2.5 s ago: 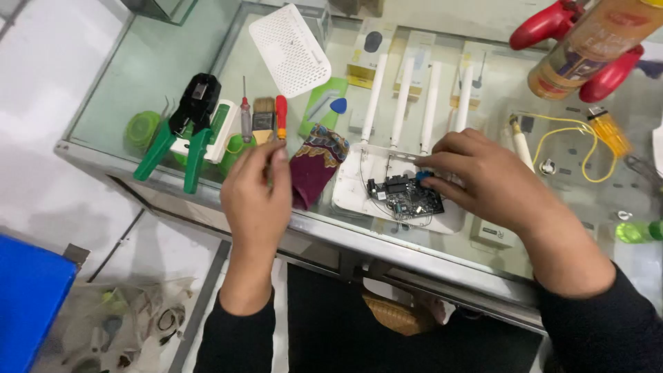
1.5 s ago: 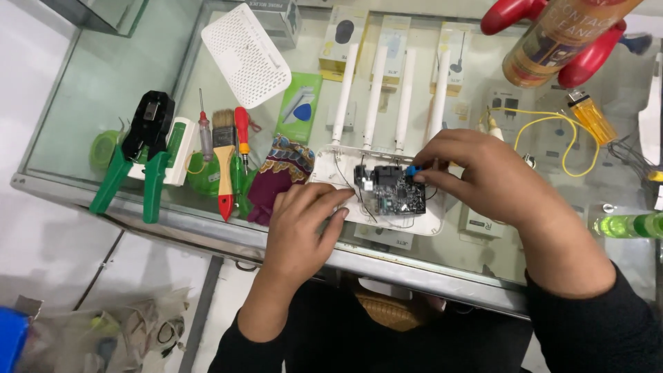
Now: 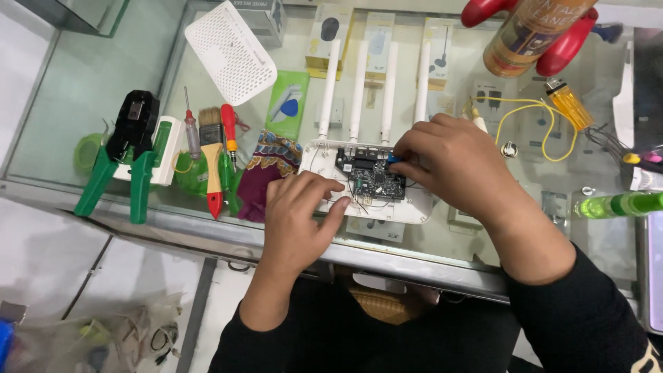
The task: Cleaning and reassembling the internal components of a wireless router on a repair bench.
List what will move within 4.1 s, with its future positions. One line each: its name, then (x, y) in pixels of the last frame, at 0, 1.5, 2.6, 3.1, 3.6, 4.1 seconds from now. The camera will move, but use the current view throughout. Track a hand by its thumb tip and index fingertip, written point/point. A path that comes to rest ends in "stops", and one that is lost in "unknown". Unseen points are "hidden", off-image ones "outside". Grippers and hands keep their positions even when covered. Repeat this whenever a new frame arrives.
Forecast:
small green spray bottle: (618, 205) (484, 149) (384, 182) (423, 163) (398, 178) (510, 121)
right hand: (391, 168)/(403, 156) (498, 136)/(461, 158) (394, 187)/(379, 186) (422, 177)/(407, 155) (414, 183)/(401, 176) (516, 132)/(537, 80)

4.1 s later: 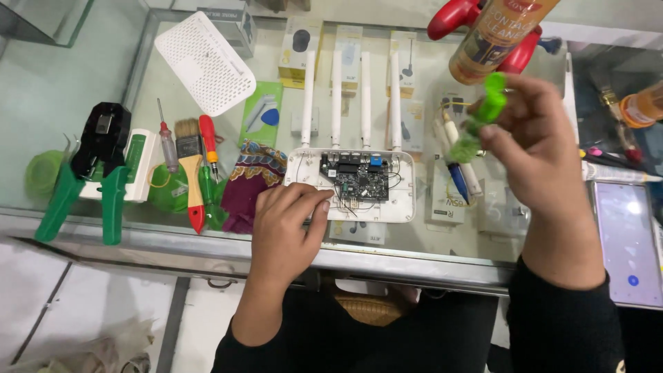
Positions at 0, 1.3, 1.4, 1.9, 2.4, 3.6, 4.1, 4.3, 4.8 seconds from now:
small green spray bottle: (478, 122) (541, 161) stops
wooden paintbrush with red tip: (193, 172) (188, 171) (192, 166) (176, 147) (311, 146) (359, 133) (367, 140) (369, 140) (370, 155)
white router base with four antennas: (349, 186) (349, 186) (349, 186) (349, 186) (357, 184) (356, 190) (357, 194) (356, 196) (362, 204)
left hand: (325, 205)/(332, 195) (198, 201)/(177, 177) (201, 199)/(180, 170) (199, 202)/(184, 149) (321, 183)/(319, 144) (376, 137)/(357, 145) (386, 150)/(361, 153) (397, 153)/(370, 160) (395, 167)/(363, 166)
right hand: (483, 132)/(498, 85) (529, 177)/(535, 158) (461, 192)/(455, 162) (392, 211)/(376, 144) (390, 203)/(377, 143) (387, 198)/(377, 152) (395, 202)/(379, 155) (394, 202)/(384, 165) (392, 206)/(379, 159)

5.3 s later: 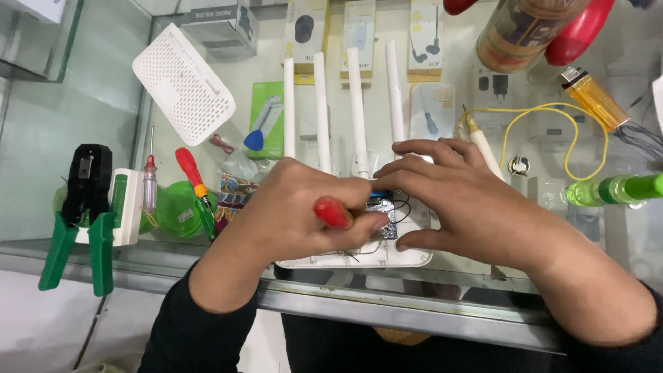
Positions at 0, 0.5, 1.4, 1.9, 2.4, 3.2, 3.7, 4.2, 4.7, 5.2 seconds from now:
wooden paintbrush with red tip: (340, 216) (288, 171) (358, 214) (364, 273) (337, 230) (244, 198) (264, 230) (278, 228) (269, 242) (283, 243)
white router base with four antennas: (363, 242) (353, 226) (379, 246) (394, 204) (359, 242) (338, 229) stops
left hand: (379, 217)/(334, 220) (321, 156)/(315, 177) (390, 200)/(354, 219) (384, 228)/(364, 251) (391, 221)/(340, 219) (296, 210)/(274, 216) (288, 215)/(276, 235) (309, 218)/(278, 243) (301, 230)/(276, 259) (315, 221)/(301, 252)
right hand: (398, 251)/(377, 189) (419, 214)/(418, 198) (406, 252)/(416, 250) (400, 254)/(420, 253) (400, 248)/(398, 246) (381, 245)/(380, 237) (377, 257)/(364, 222) (377, 254)/(364, 221) (376, 254)/(362, 221) (376, 253)/(360, 227)

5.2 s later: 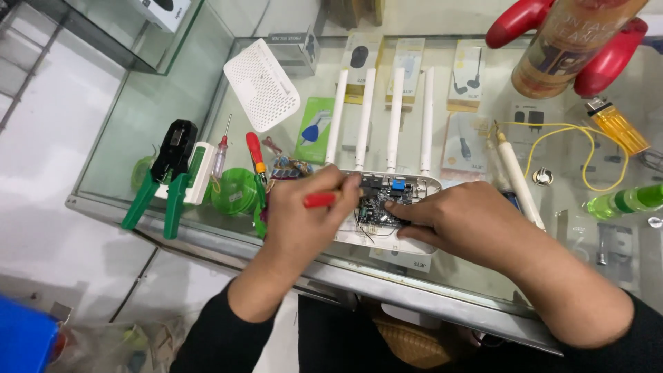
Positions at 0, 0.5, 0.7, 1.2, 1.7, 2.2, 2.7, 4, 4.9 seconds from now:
wooden paintbrush with red tip: (331, 198) (346, 195) (362, 196) (353, 191) (333, 217) (324, 221) (321, 198) (346, 192) (367, 215)
left hand: (360, 183)/(344, 208) (367, 178)/(351, 194) (374, 179)/(358, 201) (379, 189)/(380, 194) (371, 204)/(348, 218) (344, 205)/(338, 222) (340, 186)/(334, 198) (376, 187)/(367, 211) (401, 205)/(392, 214)
right hand: (403, 235)/(391, 212) (403, 234)/(392, 213) (403, 233)/(394, 213) (403, 232)/(396, 214) (403, 233)/(395, 214) (405, 231)/(393, 210) (405, 233)/(391, 209) (429, 198)/(404, 191) (439, 191)/(404, 188)

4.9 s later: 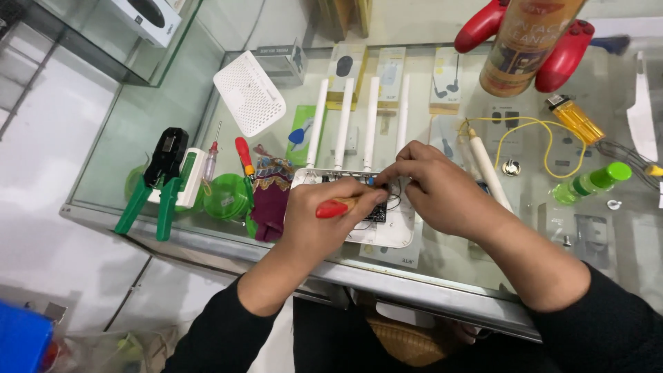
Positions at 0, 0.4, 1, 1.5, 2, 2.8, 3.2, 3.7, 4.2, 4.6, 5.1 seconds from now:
black circuit board: (373, 205) (373, 205) (373, 205) (373, 205) (359, 201) (360, 201) (360, 201) (355, 201) (361, 204) stops
wooden paintbrush with red tip: (345, 205) (312, 206) (298, 213) (297, 203) (278, 191) (303, 200) (313, 211) (276, 198) (328, 194) (317, 182) (321, 181)
left hand: (375, 194)/(369, 203) (345, 209)/(340, 226) (325, 197)/(324, 219) (332, 199)/(323, 211) (322, 182)/(308, 202) (325, 189)/(312, 214) (331, 198)/(326, 209) (289, 196)/(304, 192) (334, 207)/(322, 191) (347, 186)/(330, 188) (337, 194)/(333, 176)
right hand: (416, 183)/(383, 183) (412, 188)/(384, 183) (383, 213)/(384, 184) (383, 211)/(384, 183) (383, 212)/(382, 182) (383, 212)/(381, 182) (382, 212)/(380, 182) (386, 190)/(388, 182) (399, 188)/(382, 182) stops

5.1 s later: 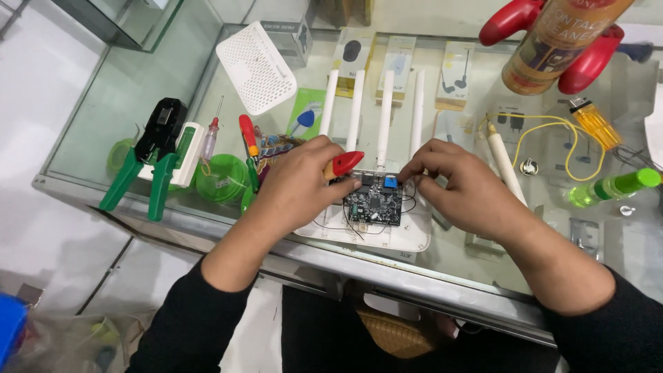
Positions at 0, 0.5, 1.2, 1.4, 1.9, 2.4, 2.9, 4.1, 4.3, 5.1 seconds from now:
black circuit board: (374, 200) (375, 184) (400, 160) (405, 162) (412, 161) (413, 158) (411, 164) (417, 166) (420, 164) (423, 157)
wooden paintbrush with red tip: (335, 168) (343, 145) (273, 231) (292, 207) (353, 144) (321, 168) (328, 95) (378, 166) (382, 160) (391, 171)
left hand: (352, 183)/(347, 164) (364, 164)/(362, 147) (235, 218)/(299, 195) (317, 212)/(312, 167) (365, 161)/(378, 148) (340, 189)/(349, 169) (335, 102)/(341, 51) (418, 184)/(393, 164) (419, 169)/(393, 159) (426, 174)/(402, 163)
right hand: (419, 179)/(403, 178) (405, 175)/(391, 158) (417, 171)/(417, 148) (420, 169)/(414, 144) (426, 173)/(421, 152) (424, 177)/(424, 152) (422, 172)/(426, 104) (436, 152)/(426, 128) (437, 151)/(428, 129) (444, 151)/(438, 132)

